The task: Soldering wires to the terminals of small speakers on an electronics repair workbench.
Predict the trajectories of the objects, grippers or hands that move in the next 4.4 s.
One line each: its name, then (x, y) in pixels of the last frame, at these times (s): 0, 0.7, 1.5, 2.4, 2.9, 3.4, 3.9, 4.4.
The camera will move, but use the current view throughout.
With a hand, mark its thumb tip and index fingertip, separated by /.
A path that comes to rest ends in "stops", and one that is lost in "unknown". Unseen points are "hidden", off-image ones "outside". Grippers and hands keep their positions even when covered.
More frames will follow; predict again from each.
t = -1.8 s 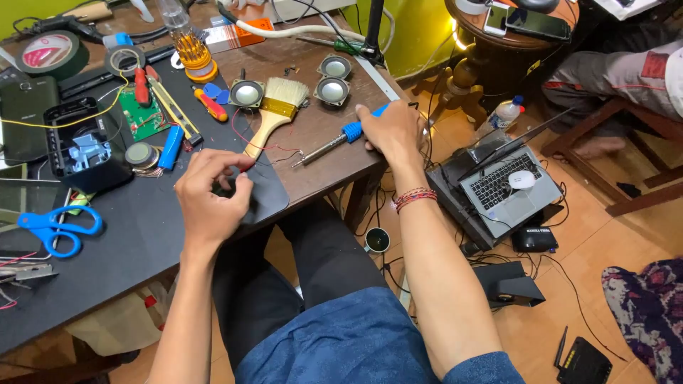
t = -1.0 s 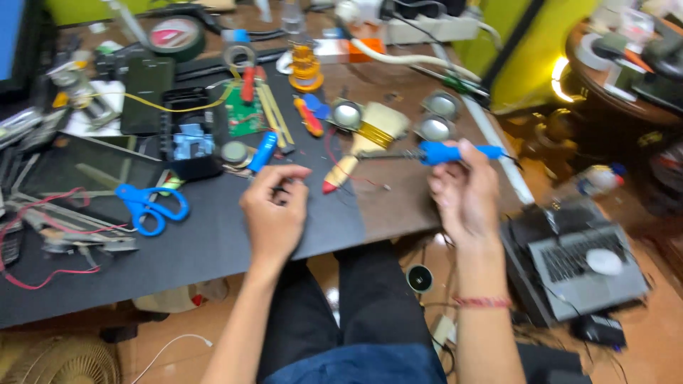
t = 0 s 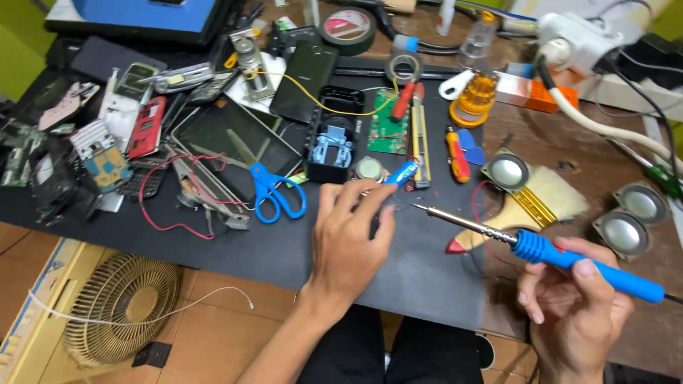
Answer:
blue-handled soldering iron: (529, 246) (655, 277) (655, 298) (648, 307) (653, 308) (658, 311) (649, 305) (644, 305)
thin silver solder wire: (435, 213) (457, 230) (455, 218) (448, 228) stops
left hand: (384, 205)/(394, 187) (475, 234)/(482, 235) (489, 248)/(495, 247) (485, 253)/(483, 249) (497, 267)/(483, 269) (490, 263)/(474, 270) stops
right hand: (580, 265)/(559, 246) outside outside outside outside outside outside outside

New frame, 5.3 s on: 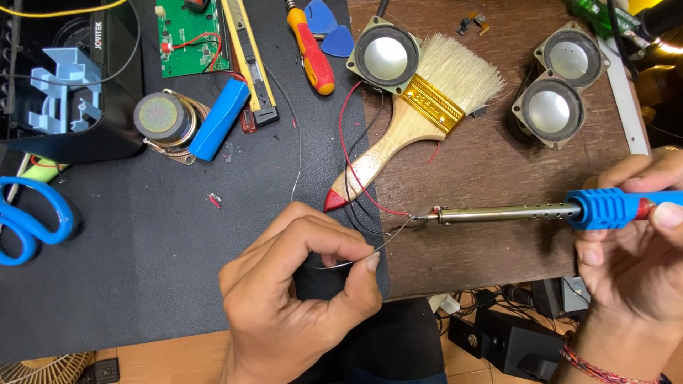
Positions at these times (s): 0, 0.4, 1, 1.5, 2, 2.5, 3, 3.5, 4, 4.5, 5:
blue-handled soldering iron: (581, 210) (586, 210) (602, 201) (574, 186) (574, 196) (577, 202) (574, 205) (575, 209) (573, 210) (571, 212) (566, 212)
right hand: (656, 208)/(634, 194) (657, 211)/(636, 195) (682, 202)/(660, 183) (643, 196)/(638, 178) (659, 182)/(629, 180) (654, 196)/(629, 184) (652, 208)/(624, 189) (648, 209)/(626, 192) (647, 214)/(624, 194) stops

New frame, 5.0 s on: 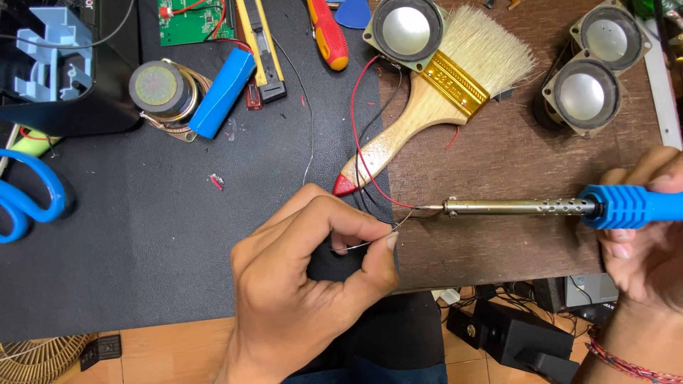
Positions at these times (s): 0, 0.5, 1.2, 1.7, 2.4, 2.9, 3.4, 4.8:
left hand: (391, 227)/(377, 240) (389, 227)/(380, 244) (387, 225)/(381, 242) (385, 227)/(378, 240) (390, 225)/(383, 238) (390, 225)/(384, 238) (386, 225)/(380, 242) (376, 217)/(370, 220)

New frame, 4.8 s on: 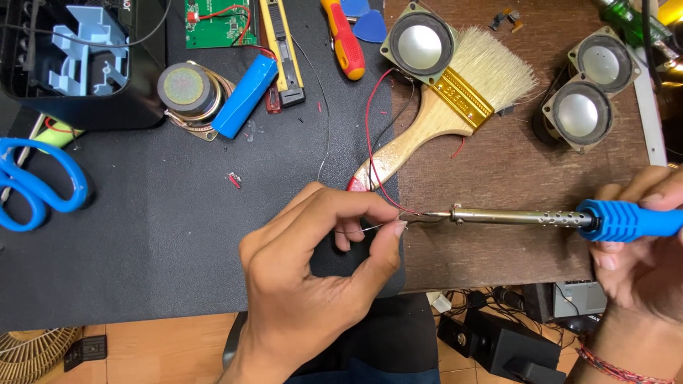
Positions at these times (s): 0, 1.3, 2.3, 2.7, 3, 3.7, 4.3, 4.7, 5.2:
blue-handled soldering iron: (591, 221) (589, 217) (597, 207) (601, 201) (607, 198) (583, 220) (591, 224) stops
thin silver solder wire: (318, 177) (320, 171) (324, 166) (325, 166) (323, 169) (304, 200) (307, 200) stops
left hand: (393, 216)/(388, 219) (376, 211)/(366, 217) (378, 211)/(375, 214) (379, 213)/(379, 216) (388, 212)/(379, 220) (364, 251)/(368, 240) (354, 241)/(353, 244) (358, 249)/(355, 246) (359, 246)/(356, 244)
right hand: outside/(649, 211) (682, 220)/(646, 208) outside/(653, 198) outside/(656, 192) outside/(670, 190) (680, 228)/(644, 208) (678, 241)/(644, 201) (679, 241)/(640, 199) (676, 237)/(628, 210)

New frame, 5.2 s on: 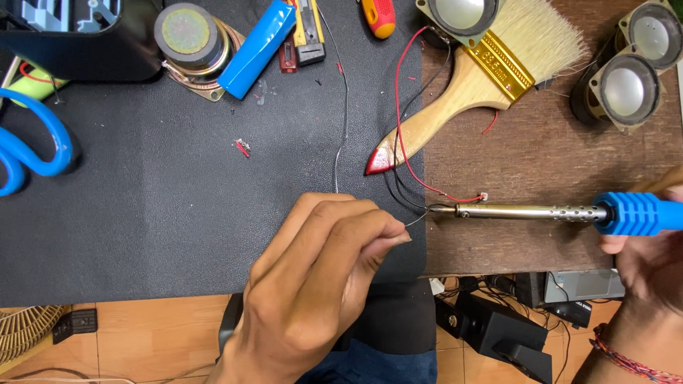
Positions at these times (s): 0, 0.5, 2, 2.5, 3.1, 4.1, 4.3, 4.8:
thin silver solder wire: (336, 186) (336, 185) (338, 182) (338, 182) (340, 182) (335, 184) (335, 186) (326, 175)
left hand: (394, 235)/(388, 232) (395, 235)/(389, 232) (396, 228)/(392, 223) (395, 224)/(396, 220) (395, 228)/(396, 223) (372, 222)/(398, 220) (354, 231)/(392, 209) (364, 212)/(389, 214)
right hand: outside/(650, 203) outside/(659, 195) outside/(619, 219) (674, 239)/(616, 224) (682, 240)/(619, 229) (671, 231)/(632, 235) (674, 227)/(643, 242) outside/(624, 235)

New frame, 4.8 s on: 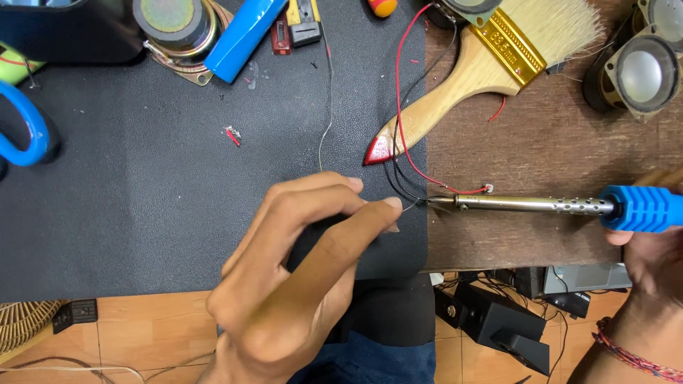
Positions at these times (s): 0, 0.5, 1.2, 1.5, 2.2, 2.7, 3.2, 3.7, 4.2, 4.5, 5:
thin silver solder wire: (320, 165) (328, 164) (337, 174) (335, 176) (332, 179) (327, 180) (326, 179) (326, 179) (325, 180) (327, 181) (314, 175)
left hand: (362, 205)/(389, 207) (355, 207)/(382, 209) (349, 208)/(377, 217) (345, 215)/(380, 229) (352, 216)/(372, 231) (342, 217)/(365, 233) (352, 217)/(368, 233) (358, 216)/(366, 231) (347, 217)/(367, 233) (368, 220)/(371, 233) (333, 210)/(360, 216)
right hand: outside/(631, 228) outside/(641, 230) (667, 219)/(657, 237) (643, 230)/(669, 237) (647, 226)/(666, 237) (632, 227)/(641, 225) (671, 211)/(666, 238) outside/(637, 230) (660, 207)/(662, 237) (645, 208)/(661, 235) (638, 217)/(663, 235)

